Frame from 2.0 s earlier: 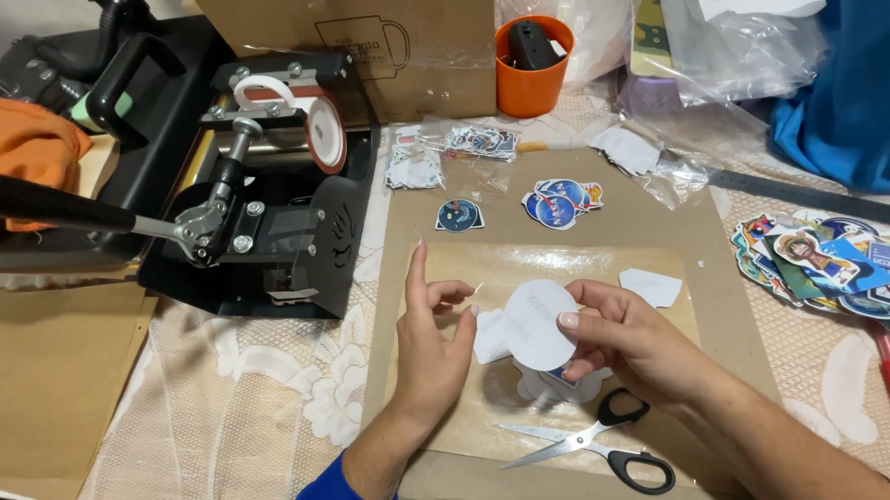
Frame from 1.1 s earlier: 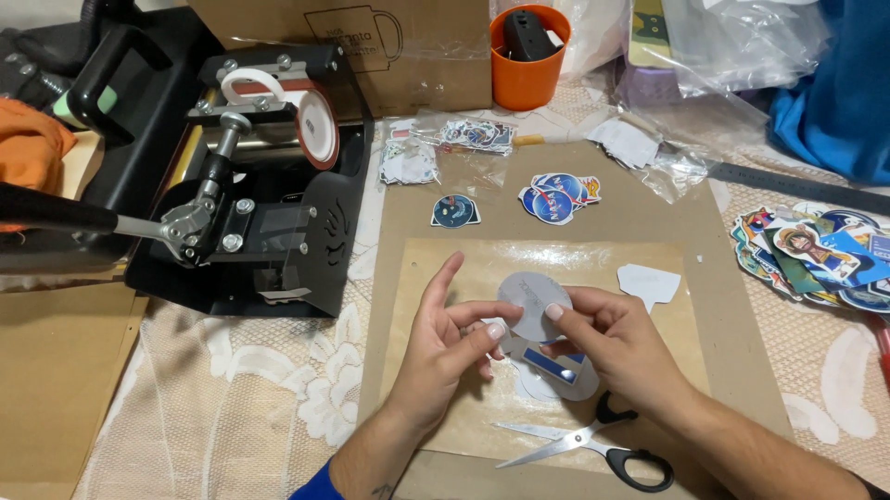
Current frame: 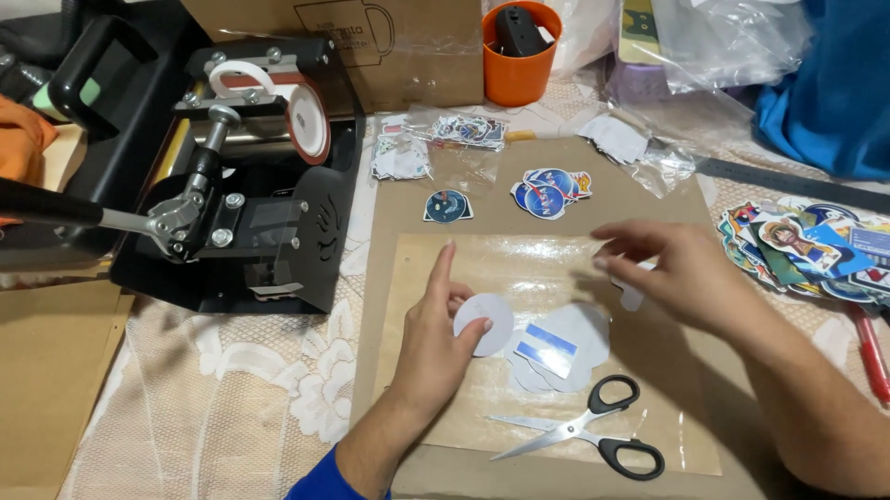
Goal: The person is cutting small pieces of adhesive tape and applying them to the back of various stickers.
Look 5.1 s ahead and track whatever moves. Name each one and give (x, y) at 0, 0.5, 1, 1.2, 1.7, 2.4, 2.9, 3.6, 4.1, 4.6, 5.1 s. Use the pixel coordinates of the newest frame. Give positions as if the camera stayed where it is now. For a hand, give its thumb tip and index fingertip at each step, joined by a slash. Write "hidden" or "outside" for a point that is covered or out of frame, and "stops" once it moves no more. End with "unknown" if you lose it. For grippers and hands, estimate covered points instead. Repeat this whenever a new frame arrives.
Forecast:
black-handled scissors: (574, 429) (571, 430) (580, 449) (641, 430) (616, 342) (635, 353) (621, 354) (565, 408) (562, 403) (570, 377) (556, 372)
left hand: (486, 323)/(447, 244) (495, 312)/(499, 306) (482, 312)/(488, 305) (478, 312)/(481, 303) (531, 372)/(541, 358) (534, 362)/(534, 348) (533, 365)/(532, 356) (498, 337)/(509, 332) (496, 331)/(509, 327) (484, 322)/(489, 316) (484, 315)/(463, 249)
right hand: (597, 267)/(590, 239) (604, 450)/(578, 435) (597, 460)/(597, 447) (633, 454)/(620, 446) (574, 378)/(599, 370) (584, 374)/(610, 375) (574, 381)/(595, 375) (537, 460)/(572, 438) (533, 444)/(572, 434) (549, 413)/(579, 411) (556, 404)/(571, 395)

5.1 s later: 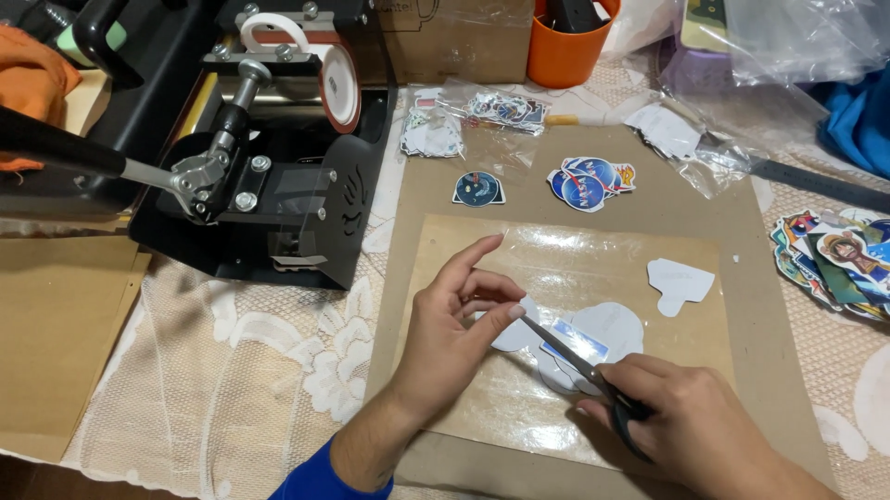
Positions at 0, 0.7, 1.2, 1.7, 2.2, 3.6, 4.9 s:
black-handled scissors: (590, 374) (552, 441) (545, 439) stops
white-backed sticker with a rounded tab: (679, 283) (679, 283) (677, 283) (676, 293) (680, 297) (619, 308) (630, 330)
left hand: (519, 308)/(501, 235) (517, 300)/(477, 223) (511, 300)/(472, 229) (515, 305)/(478, 233) (516, 307)/(480, 234) (569, 405)/(574, 277) (571, 412)/(576, 283)
right hand: (583, 406)/(600, 399) (607, 469)/(544, 424) (677, 307)/(696, 265) (681, 314)/(712, 301) (687, 316)/(648, 275) (650, 325)/(635, 323) (639, 340)/(631, 332)

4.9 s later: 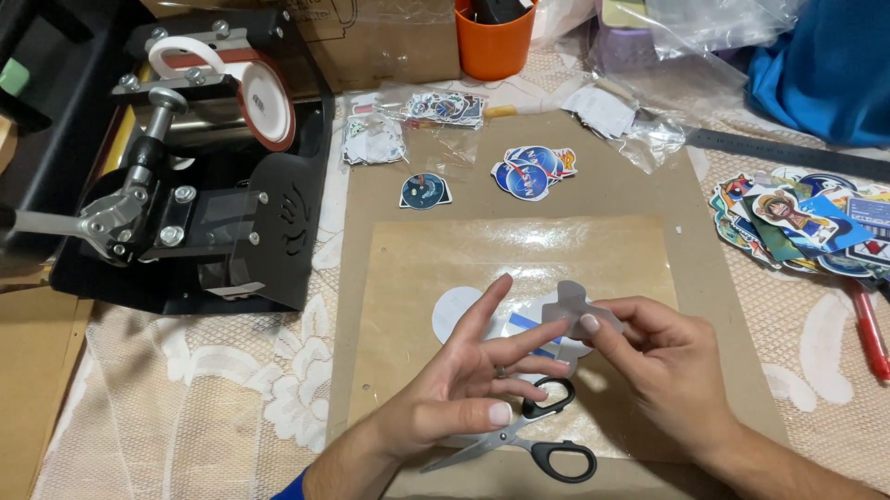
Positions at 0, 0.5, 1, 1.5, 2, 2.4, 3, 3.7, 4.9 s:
white-backed sticker with a rounded tab: (577, 315) (525, 360) (642, 280) stops
left hand: (506, 411)/(510, 277) (532, 366)/(474, 264) (503, 355)/(518, 335) (534, 372)/(531, 364) (531, 368)/(536, 362) (494, 362)/(496, 354) (504, 408)/(520, 400) (507, 368)/(504, 362) (514, 402)/(514, 341)
right hand: (586, 324)/(580, 317) (557, 371)/(525, 366) (647, 256)/(654, 240) (547, 372)/(542, 346) (553, 372)/(550, 364) (554, 370)/(547, 375) (537, 391)/(526, 401) (532, 396)/(530, 377) (541, 404)/(531, 390)

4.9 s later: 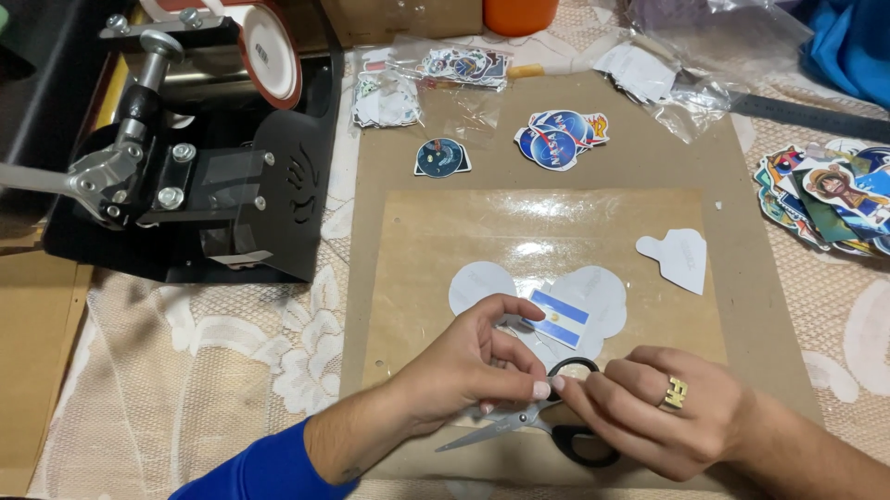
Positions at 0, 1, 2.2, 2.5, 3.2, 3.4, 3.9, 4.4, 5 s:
Argentina flag sticker: (555, 318) (527, 304) (537, 335) (536, 337) (549, 292) (511, 239) (435, 222) (430, 226) (425, 225)
left hand: (546, 391)/(543, 324) (518, 319)/(527, 290) (527, 345)/(551, 325) (533, 344)/(546, 325) (428, 366)/(424, 279) (424, 389)/(419, 294) (430, 312)/(390, 238) (431, 309)/(388, 229) (432, 308)/(393, 223)
right hand: (578, 394)/(568, 379) (599, 331)/(603, 282) (550, 382)/(550, 335) (564, 390)/(554, 340) (578, 296)/(562, 293) (535, 241)/(524, 238) (454, 222)/(467, 188) (447, 224)/(462, 193) (445, 225)/(458, 187)

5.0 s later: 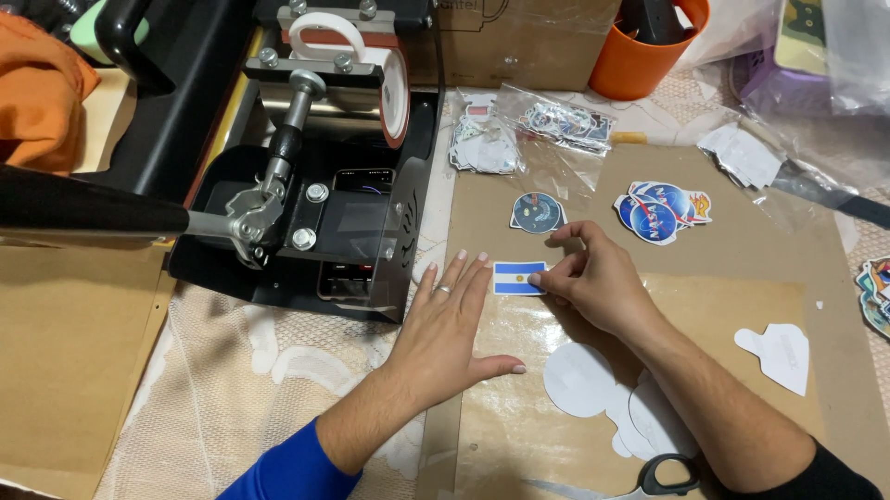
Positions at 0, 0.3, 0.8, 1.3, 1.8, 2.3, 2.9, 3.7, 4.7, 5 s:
Argentina flag sticker: (520, 278) (519, 278) (522, 281) (519, 280) (529, 300) (524, 289) (518, 277) (520, 278) (524, 252) (518, 286)
left hand: (528, 368)/(489, 272) (527, 364)/(500, 280) (527, 363)/(507, 284) (524, 370)/(493, 259) (500, 323)/(497, 280) (516, 358)/(522, 360) (487, 306)/(497, 267) (496, 315)/(500, 282) (490, 322)/(505, 300) (495, 320)/(490, 287)
right hand: (539, 281)/(553, 242) (539, 283)/(552, 243) (525, 275)/(548, 245) (545, 301)/(559, 272) (580, 308)/(577, 296) (623, 367)/(612, 350) (547, 313)/(542, 274) (525, 308)/(529, 272) (549, 262)/(540, 251) (536, 305)/(537, 305)

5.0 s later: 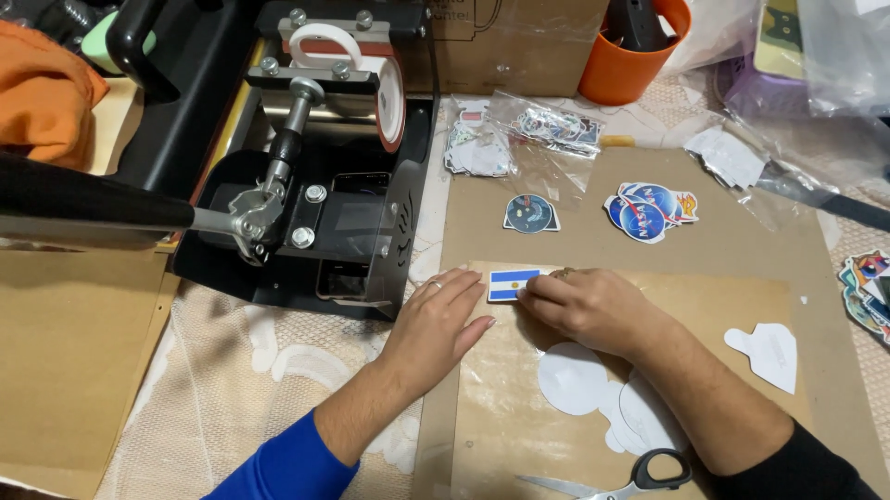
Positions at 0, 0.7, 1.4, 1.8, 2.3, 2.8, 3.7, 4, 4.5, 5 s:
left hand: (491, 320)/(486, 288) (491, 320)/(487, 285) (491, 321)/(489, 286) (493, 321)/(492, 286) (471, 361)/(462, 372) (336, 310)/(332, 296) unknown
right hand: (531, 304)/(533, 305) (525, 307)/(531, 307) (517, 309)/(526, 296) (525, 301)/(519, 290) (571, 292)/(557, 271) (713, 375)/(688, 349) outside outside/(531, 489) (621, 442)/(594, 414) outside/(521, 475)

